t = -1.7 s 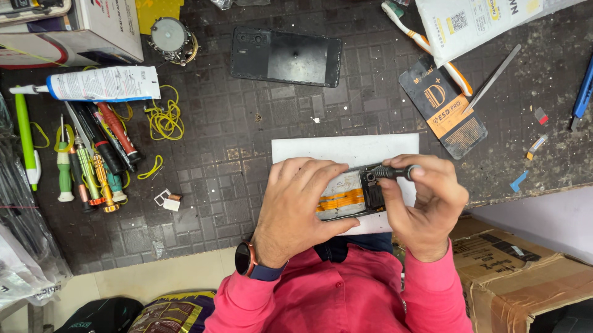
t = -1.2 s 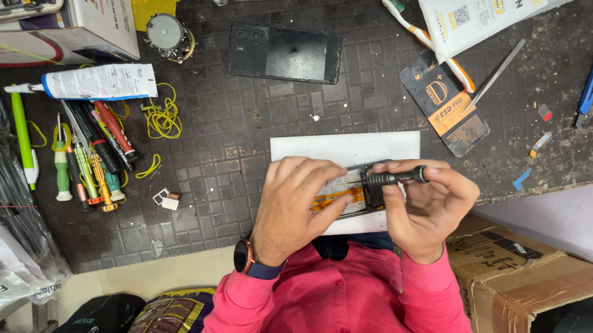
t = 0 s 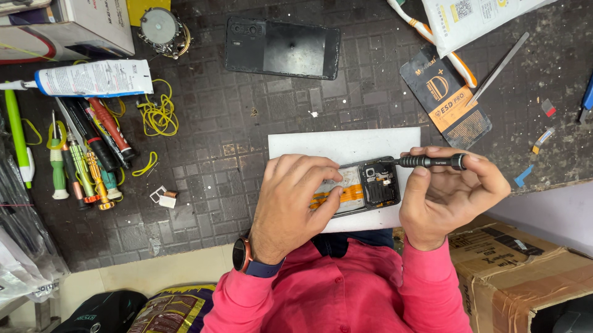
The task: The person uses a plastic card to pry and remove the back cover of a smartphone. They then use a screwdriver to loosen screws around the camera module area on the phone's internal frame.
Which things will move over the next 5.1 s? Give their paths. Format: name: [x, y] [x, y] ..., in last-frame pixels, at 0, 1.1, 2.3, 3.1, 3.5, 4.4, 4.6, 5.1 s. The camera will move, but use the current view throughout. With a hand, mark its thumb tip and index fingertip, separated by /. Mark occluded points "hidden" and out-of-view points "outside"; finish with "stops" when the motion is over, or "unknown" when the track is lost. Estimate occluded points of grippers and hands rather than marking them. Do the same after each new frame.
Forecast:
black precision screwdriver: [426, 161] [409, 163] [413, 162] [410, 166] [411, 165] [411, 165] [410, 165] [416, 162]
right hand: [424, 164]/[467, 162] [395, 164]/[443, 160] [407, 165]/[450, 160] [392, 179]/[444, 171] [402, 168]/[446, 167] [406, 166]/[451, 165] [405, 169]/[448, 166] [411, 164]/[455, 161]

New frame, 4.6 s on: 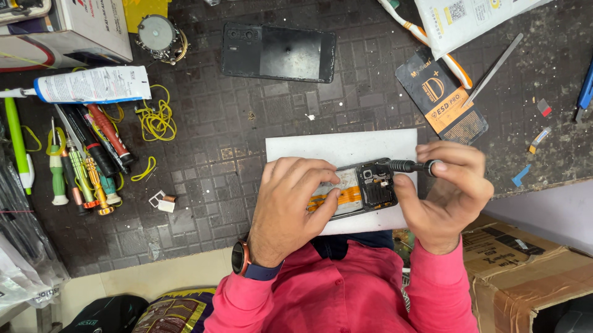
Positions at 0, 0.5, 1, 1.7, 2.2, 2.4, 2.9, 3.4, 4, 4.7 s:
black precision screwdriver: [408, 166] [414, 164] [386, 180] [442, 164] [436, 163] [431, 164] [421, 169] [408, 170] [338, 207] [340, 214]
right hand: [403, 171]/[445, 167] [409, 166]/[452, 163] [386, 182]/[429, 172] [441, 164]/[486, 164] [434, 164]/[478, 163] [423, 163]/[469, 170] [409, 167]/[450, 168] [414, 167]/[440, 169] [357, 185]/[341, 184] [347, 221]/[341, 210]

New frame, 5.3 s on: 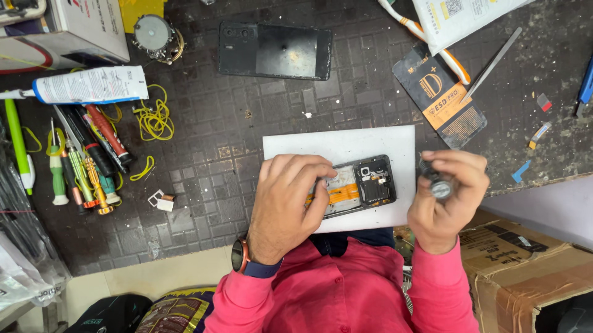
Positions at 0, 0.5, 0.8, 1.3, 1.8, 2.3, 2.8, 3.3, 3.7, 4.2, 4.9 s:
black precision screwdriver: [433, 179] [436, 163] [437, 165] [435, 166] [428, 170] [419, 169] [420, 169] [423, 167] [432, 170] [386, 179] [422, 189]
right hand: [425, 172]/[440, 171] [427, 165]/[488, 159] [428, 167]/[485, 158] [426, 168]/[478, 158] [412, 174]/[468, 168] [405, 173]/[451, 166] [410, 172]/[452, 162] [407, 169]/[455, 158] [420, 171]/[470, 161] [378, 185]/[422, 161] [418, 192]/[478, 171]

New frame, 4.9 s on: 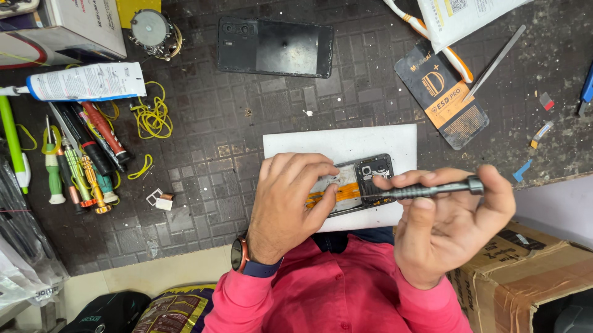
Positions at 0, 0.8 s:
black precision screwdriver: [426, 191] [433, 164]
right hand: [423, 193]/[485, 172] [423, 163]/[472, 157]

